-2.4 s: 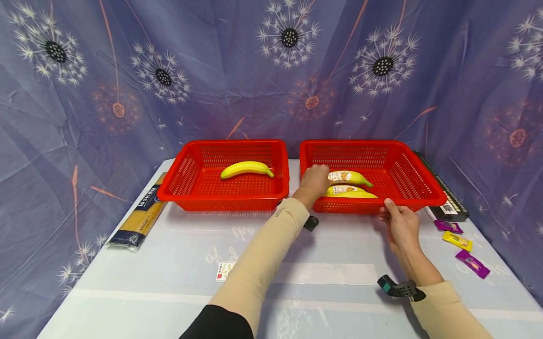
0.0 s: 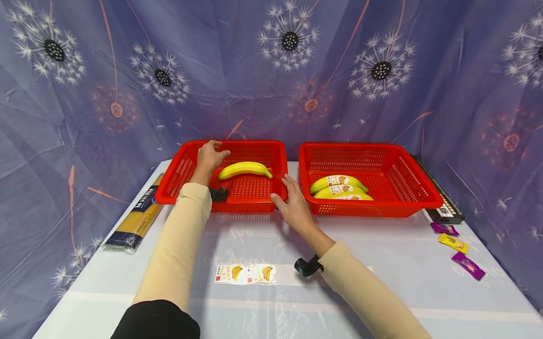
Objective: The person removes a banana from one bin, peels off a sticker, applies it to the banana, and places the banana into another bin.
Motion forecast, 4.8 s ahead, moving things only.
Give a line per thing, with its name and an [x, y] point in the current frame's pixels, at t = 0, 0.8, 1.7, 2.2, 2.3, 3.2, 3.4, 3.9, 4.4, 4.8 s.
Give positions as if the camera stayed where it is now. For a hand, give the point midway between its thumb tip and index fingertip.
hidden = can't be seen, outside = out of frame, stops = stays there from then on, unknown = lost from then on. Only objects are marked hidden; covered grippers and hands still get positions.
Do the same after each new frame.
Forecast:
yellow banana: [245, 168] [247, 163] [246, 152] [242, 164] [241, 175] [266, 235] [275, 236] [299, 235] stops
left hand: [223, 147] [228, 165] [226, 152] [212, 170] [212, 182] [243, 240] [254, 241] [281, 240] [276, 236] [257, 246]

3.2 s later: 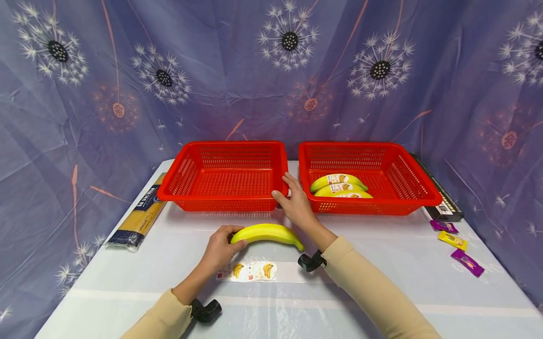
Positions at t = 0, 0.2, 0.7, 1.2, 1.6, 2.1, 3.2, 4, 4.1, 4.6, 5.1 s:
yellow banana: [266, 233] [275, 233] [299, 233] stops
white sticker with banana picture: [262, 271] [262, 271] [262, 271] [262, 271] [262, 271] [262, 271] [262, 271] [261, 272] [261, 272] [262, 273] [272, 261]
left hand: [244, 238] [254, 239] [281, 238] [276, 234] [258, 243] [244, 266] [242, 277] stops
right hand: [278, 185] [278, 185] [279, 185] [278, 189] [287, 214] [290, 258] [266, 274] [269, 270] [269, 270] [269, 276] [280, 264]

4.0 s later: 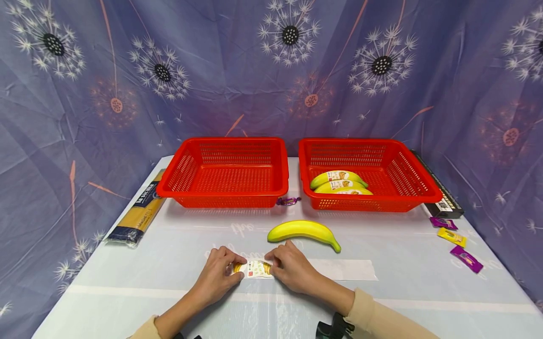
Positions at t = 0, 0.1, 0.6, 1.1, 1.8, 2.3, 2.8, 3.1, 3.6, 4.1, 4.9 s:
white sticker with banana picture: [261, 268] [261, 268] [262, 270] [272, 258] [298, 240] [305, 231] stops
left hand: [243, 274] [243, 274] [243, 273] [242, 273] [283, 239] [295, 235] [294, 231] [293, 231] [292, 229] [293, 225] [298, 229]
right hand: [268, 267] [269, 267] [269, 273] [280, 261] [307, 243] [314, 233] [313, 232] [313, 232] [314, 230] [318, 229] [307, 230]

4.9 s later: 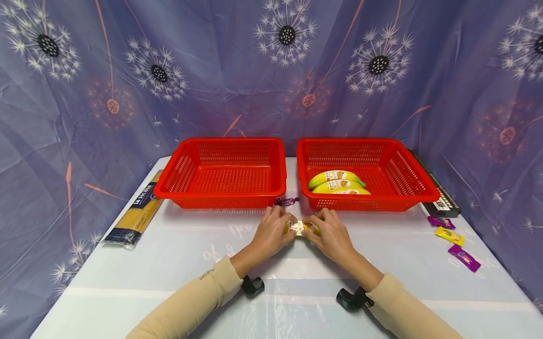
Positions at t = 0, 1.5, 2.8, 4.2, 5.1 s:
white sticker with banana picture: [301, 228] [299, 228] [299, 229] [289, 231] [289, 230]
left hand: [296, 229] [288, 230] [283, 233] [269, 236] [269, 236]
right hand: [305, 230] [300, 232] [308, 234] [365, 209] [382, 198]

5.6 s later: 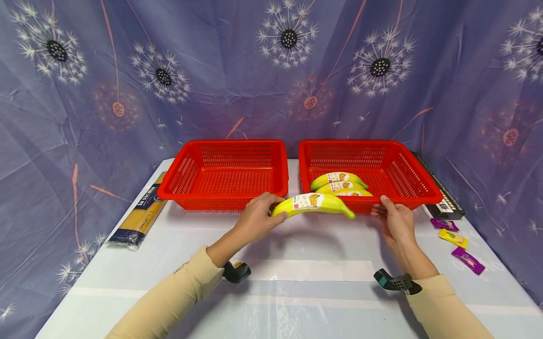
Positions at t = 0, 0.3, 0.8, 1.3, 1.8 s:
yellow banana: [313, 202] [336, 179] [352, 168] [351, 178] [350, 180]
white sticker with banana picture: [308, 201] [330, 178] [348, 167] [350, 175] [348, 178]
left hand: [286, 210] [309, 187] [330, 175] [331, 181] [331, 182]

